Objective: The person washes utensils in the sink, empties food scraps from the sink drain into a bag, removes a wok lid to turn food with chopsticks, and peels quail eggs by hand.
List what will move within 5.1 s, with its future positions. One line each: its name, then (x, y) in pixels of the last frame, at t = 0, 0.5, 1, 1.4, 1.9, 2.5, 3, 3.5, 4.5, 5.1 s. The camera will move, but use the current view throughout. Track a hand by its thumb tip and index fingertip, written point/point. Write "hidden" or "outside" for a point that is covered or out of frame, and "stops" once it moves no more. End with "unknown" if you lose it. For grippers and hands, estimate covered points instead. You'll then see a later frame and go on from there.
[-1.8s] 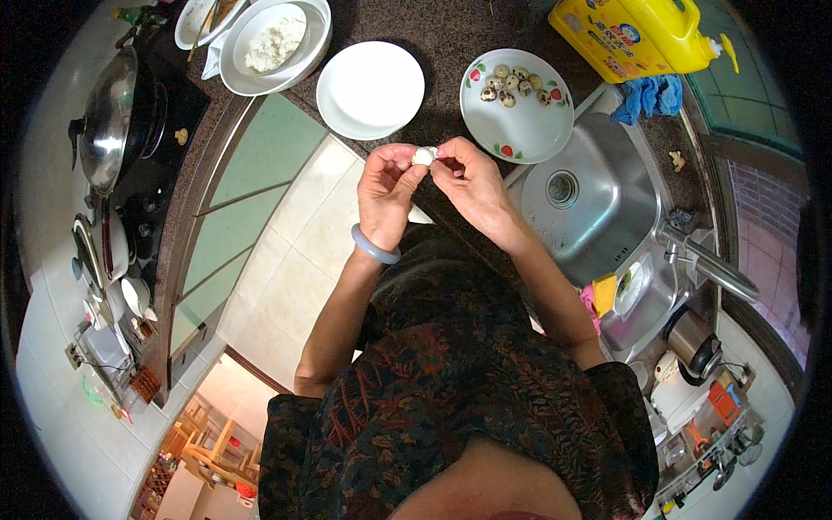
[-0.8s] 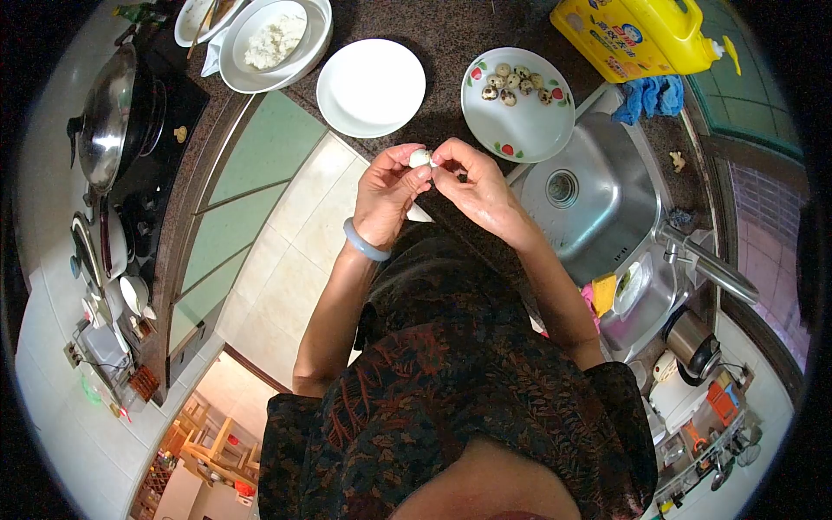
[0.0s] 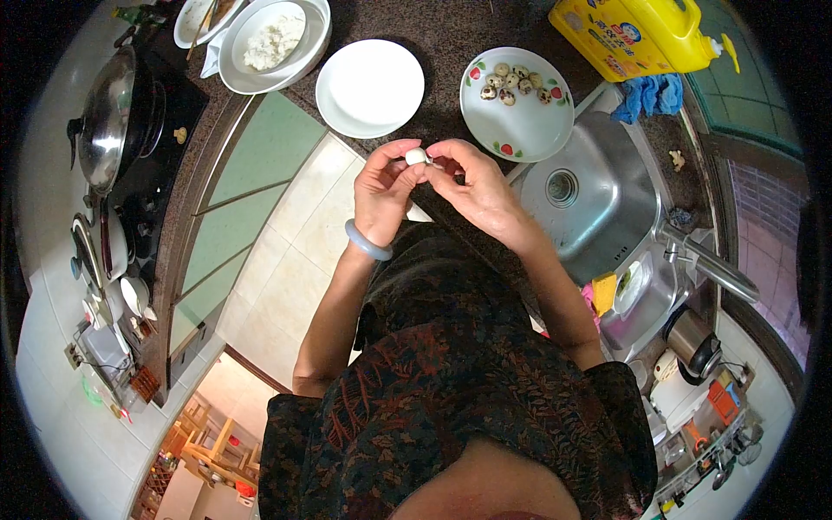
quail egg: (416, 157) (419, 155) (416, 166) (415, 176) (394, 195) (414, 175) (433, 152) (394, 129) (487, 106) hidden
left hand: (424, 170)/(418, 143) (426, 170)/(421, 144) (409, 169)/(417, 151) (422, 182)/(417, 153) (411, 199)/(397, 187) (426, 177)/(414, 162) (433, 159)/(431, 138) (379, 124)/(399, 118) (487, 111)/(484, 98) (494, 125)/(496, 109)
right hand: (428, 175)/(432, 158) (440, 161)/(445, 151) (447, 164)/(446, 156) (435, 180)/(424, 166) (415, 184)/(413, 174) (421, 179)/(416, 161) (454, 160)/(459, 146) (455, 159)/(454, 144) (513, 131)/(522, 125) (517, 112)/(520, 96)

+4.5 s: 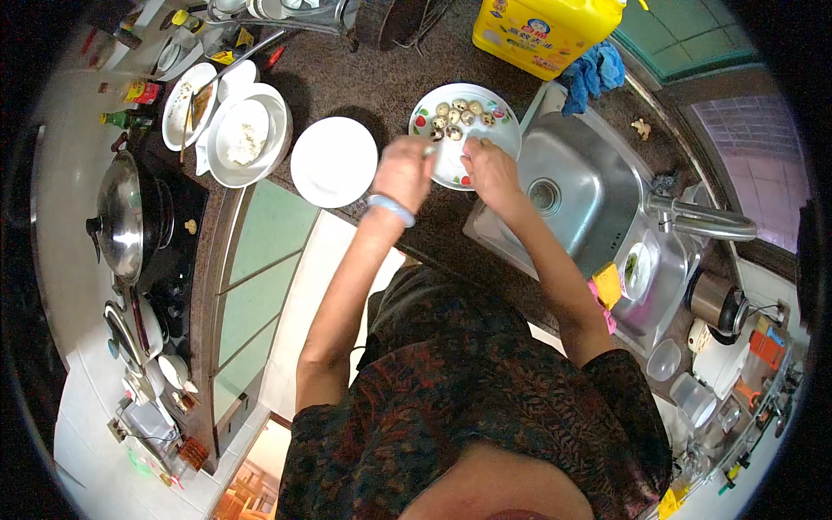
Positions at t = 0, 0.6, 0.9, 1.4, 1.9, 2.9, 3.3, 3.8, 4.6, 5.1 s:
quail egg: (428, 151) hidden hidden hidden (331, 179) stops
quail egg: (454, 133) (456, 146) (458, 155) (433, 223) (429, 215) (426, 216) (423, 216) (406, 225) (392, 224) (390, 232)
left hand: (431, 154)/(425, 144) (445, 164)/(442, 149) (336, 154)/(330, 138) (334, 166)/(320, 151) (369, 232)/(361, 217) (377, 252)/(372, 238) (379, 250)/(372, 234) (391, 222)/(400, 212) (391, 235)/(384, 214) (385, 237)/(386, 219)
right hand: (466, 162)/(473, 154) (465, 144)/(462, 128) (459, 162)/(461, 145) (435, 227)/(431, 216) (430, 223)/(428, 207) (426, 223)/(425, 204) (424, 220)/(424, 208) (406, 236)/(407, 211) (405, 230)/(401, 215) (403, 231)/(405, 225)

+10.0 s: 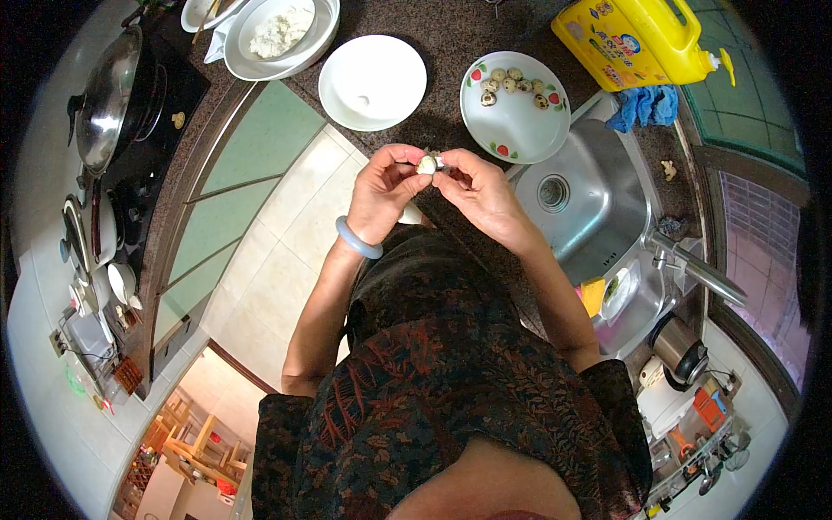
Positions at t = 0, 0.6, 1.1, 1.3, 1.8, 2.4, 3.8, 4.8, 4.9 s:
quail egg: (426, 165) (425, 167) (418, 164) (419, 161) (421, 165) (418, 167) (414, 171) (410, 163) (409, 160)
left hand: (427, 177)/(422, 155) (428, 181)/(422, 160) (416, 172)/(417, 150) (422, 177)/(419, 151) (426, 177)/(420, 152) (419, 177)/(421, 154) (419, 180)/(414, 161) (403, 169)/(408, 152) (401, 168)/(407, 151)

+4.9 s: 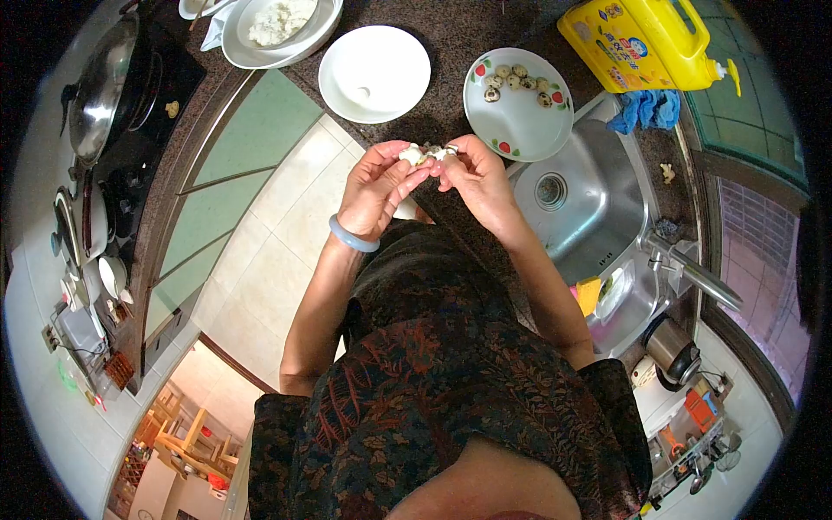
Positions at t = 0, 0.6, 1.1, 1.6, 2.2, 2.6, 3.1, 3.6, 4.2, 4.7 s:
quail egg: (411, 155) (401, 148) (452, 137) (503, 130) (516, 119) (430, 73) (393, 93) stops
quail egg: (491, 94) (491, 94) (491, 94) (491, 94) (491, 94) (491, 101) (491, 112) (490, 124) (465, 177) (459, 176)
left hand: (403, 163)/(410, 145) (390, 151)/(400, 133) (443, 128)/(459, 123) (496, 128)/(503, 111) (485, 144)/(488, 131) (445, 157)/(447, 147) (427, 162)/(430, 154) (432, 179)/(407, 150) (426, 162)/(411, 140) (401, 180)/(392, 160)
right hand: (442, 161)/(441, 154) (449, 163)/(450, 152) (463, 169)/(474, 154) (513, 147)/(529, 125) (515, 123)/(513, 111) (432, 77)/(432, 62) (446, 75)/(452, 64) (489, 134)/(499, 113) (468, 185)/(470, 170) (461, 185)/(463, 172)

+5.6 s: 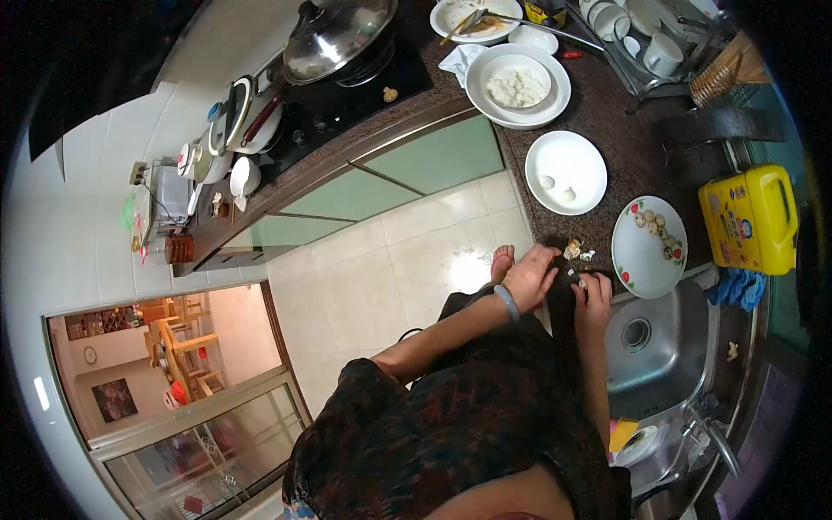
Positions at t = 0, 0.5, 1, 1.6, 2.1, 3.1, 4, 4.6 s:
quail egg: (582, 283) (583, 282) (587, 283) (587, 274) (594, 275) (607, 278) (587, 263) (587, 261)
left hand: (555, 270)/(559, 251) (559, 263)/(563, 247) (555, 267)/(558, 249) (577, 258)/(581, 242) (615, 261)/(610, 215) (613, 292)/(617, 256) (587, 276)/(598, 255) (585, 271)/(597, 253)
right hand: (578, 285)/(585, 277) (577, 286)/(589, 280) (585, 284)/(594, 279) (586, 281)/(591, 267) (624, 280)/(600, 246) (649, 268)/(619, 241) (597, 275)/(602, 268) (598, 272)/(602, 267)

